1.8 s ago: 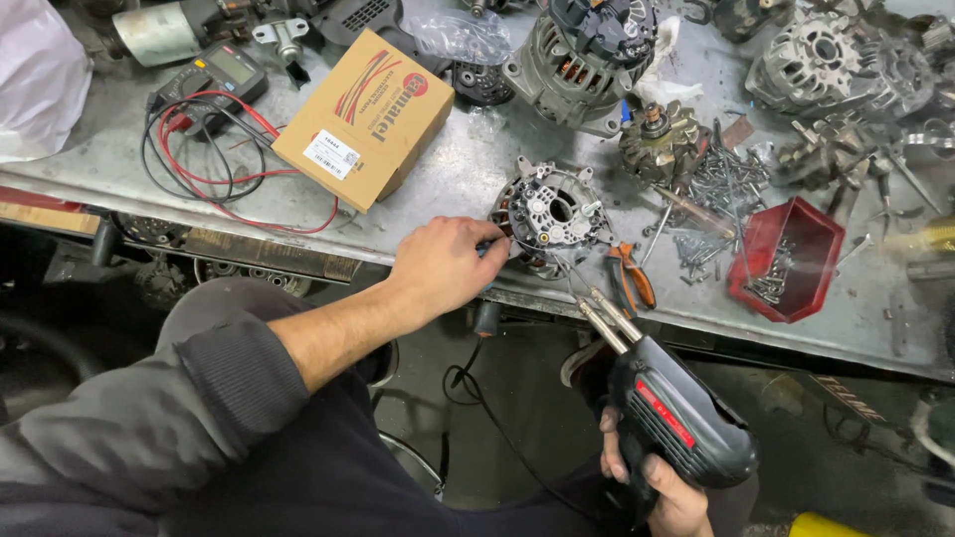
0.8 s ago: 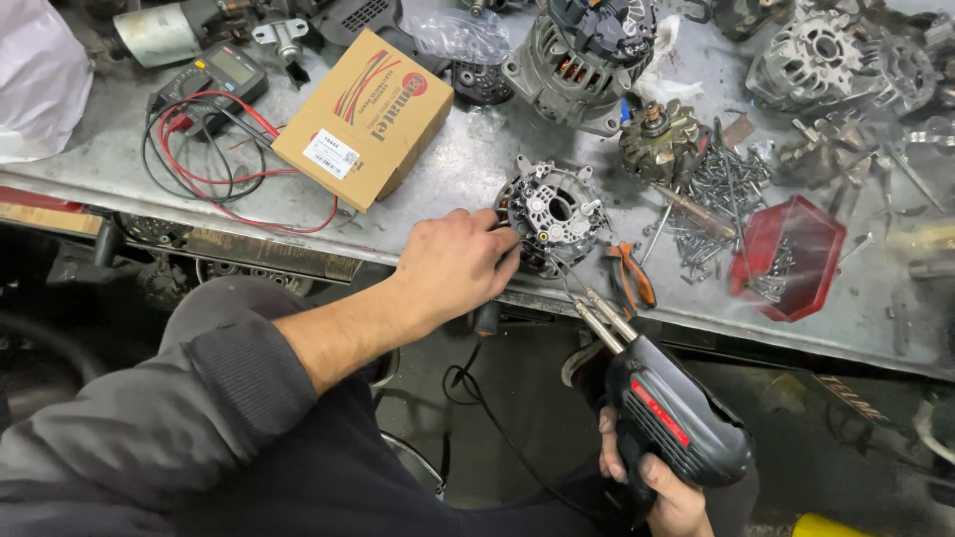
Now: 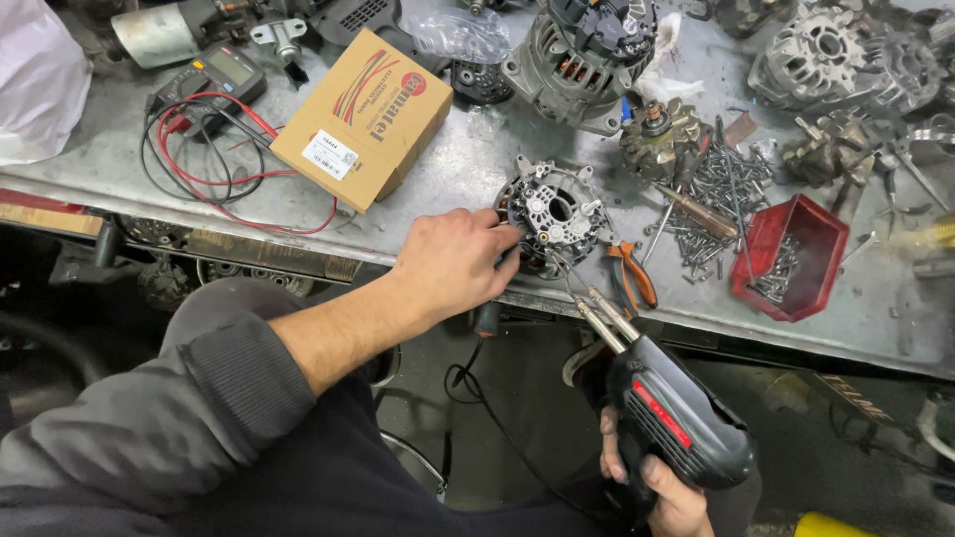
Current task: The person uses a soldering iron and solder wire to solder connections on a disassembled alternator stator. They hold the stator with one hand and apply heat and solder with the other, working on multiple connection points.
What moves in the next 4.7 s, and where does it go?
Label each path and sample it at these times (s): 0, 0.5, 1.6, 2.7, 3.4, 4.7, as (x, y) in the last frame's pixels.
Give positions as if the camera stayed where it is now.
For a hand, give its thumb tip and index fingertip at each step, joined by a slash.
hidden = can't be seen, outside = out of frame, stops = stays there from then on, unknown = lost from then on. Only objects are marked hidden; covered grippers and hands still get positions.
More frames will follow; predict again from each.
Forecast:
black soldering gun: (671, 412) (669, 411) (674, 405) (675, 403) (681, 403) (702, 404)
left hand: (515, 255)/(502, 248) (516, 252)/(504, 243) (517, 251)/(504, 244) (517, 250)/(502, 246) (517, 246)/(502, 241) (491, 273)/(497, 258)
right hand: (651, 466)/(634, 385) (650, 465)/(633, 385) (658, 460)/(633, 384) (665, 457)/(636, 384) (677, 453)/(639, 385) (711, 458)/(652, 387)

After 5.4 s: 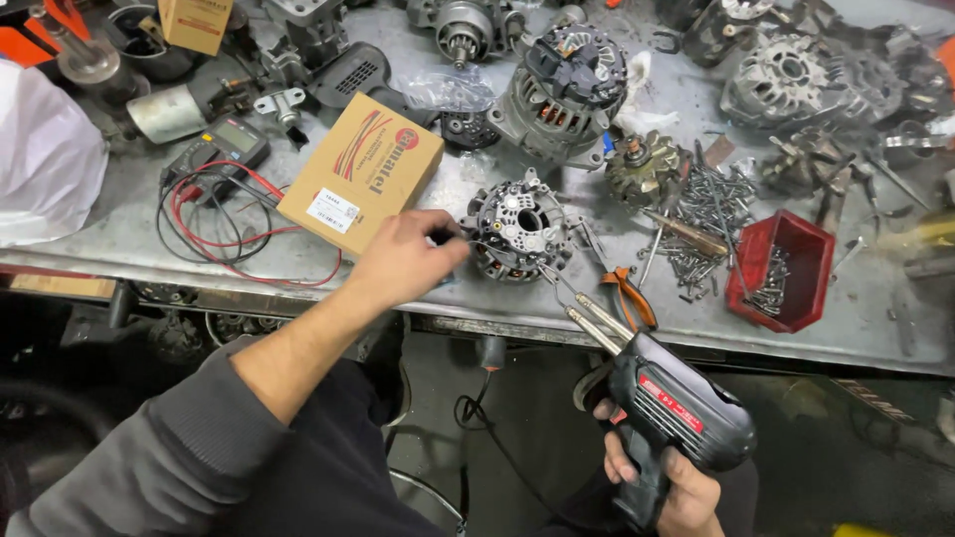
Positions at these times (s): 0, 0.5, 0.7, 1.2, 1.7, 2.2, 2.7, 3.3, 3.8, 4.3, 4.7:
blue spool of solder wire: (442, 257) (459, 261) (461, 262) (465, 263) (466, 261) (468, 258) (472, 256) (474, 254) stops
left hand: (461, 246)/(455, 242) (478, 254)/(473, 247) (480, 254)/(475, 247) (483, 254)/(478, 245) (485, 255)/(480, 245) (485, 254)/(481, 244) (488, 254)/(483, 243) (491, 256)/(486, 246) stops
right hand: (676, 455)/(618, 395) (648, 447)/(617, 383) (642, 452)/(612, 383) (646, 457)/(617, 384) (646, 456)/(618, 382) (651, 456)/(621, 384) (649, 454)/(620, 383) stops

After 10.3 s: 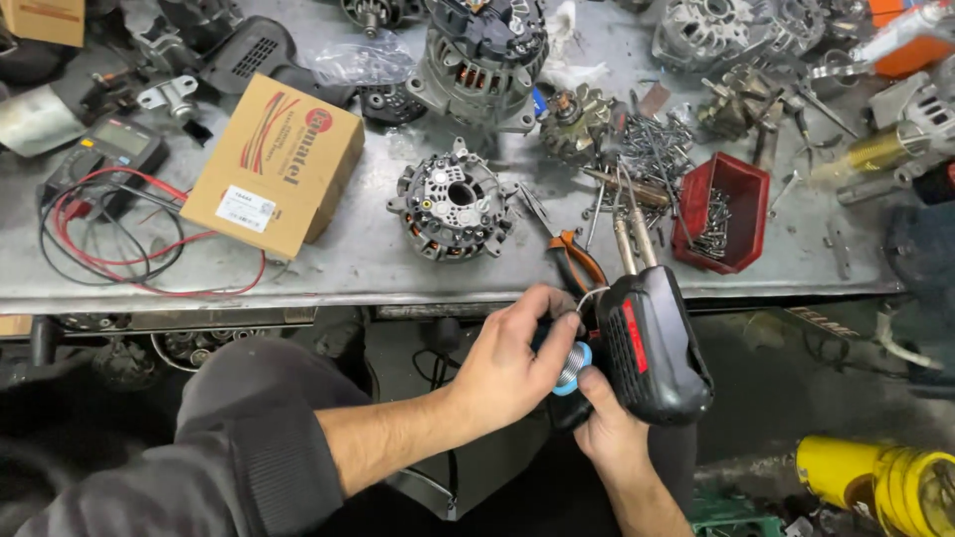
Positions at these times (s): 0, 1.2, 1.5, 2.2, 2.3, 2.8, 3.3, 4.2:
black soldering gun: (652, 340) (634, 357) (630, 358) (613, 357) (611, 358) (607, 354) stops
blue spool of solder wire: (566, 364) (475, 331) (393, 297) (417, 310) (417, 307) stops
left hand: (569, 322)/(565, 314) (472, 279)/(492, 297) (391, 240)/(407, 260) (422, 273)/(419, 278) (419, 265)/(415, 274) (429, 268)/(422, 274) stops
right hand: (584, 376)/(608, 323) (565, 384)/(598, 320) (587, 402)/(588, 334) (591, 418)/(565, 359) (589, 416)/(564, 355) (601, 403)/(555, 361) (606, 403)/(560, 362) (609, 396)/(570, 345)

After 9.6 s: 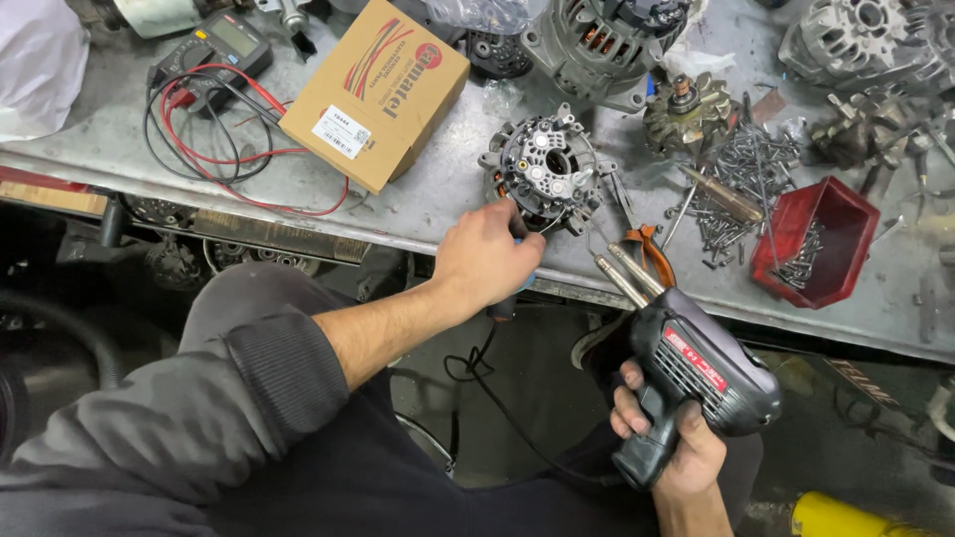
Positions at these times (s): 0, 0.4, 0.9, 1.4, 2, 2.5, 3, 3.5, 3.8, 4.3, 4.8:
black soldering gun: (697, 362) (697, 363) (699, 363) (701, 362) (745, 384) (765, 394) (717, 368) (705, 361) stops
blue spool of solder wire: (521, 277) (522, 279) (521, 271) (523, 274) (499, 228) (507, 237) (516, 275) stops
alternator stator with rectifier: (546, 172) (546, 172) (546, 172) (546, 172) (549, 167) (564, 163) (552, 167) stops
left hand: (532, 238)/(515, 236) (534, 240)/(516, 239) (537, 230)/(518, 230) (536, 235)/(518, 234) (520, 183)/(505, 185) (538, 194)/(530, 198) (544, 229)/(532, 241) stops
right hand: (705, 410)/(651, 348) (704, 412)/(650, 350) (706, 410)/(652, 350) (709, 408)/(654, 348) (759, 448)/(686, 360) (781, 451)/(708, 361) (722, 421)/(655, 358) (709, 412)/(649, 348) stops

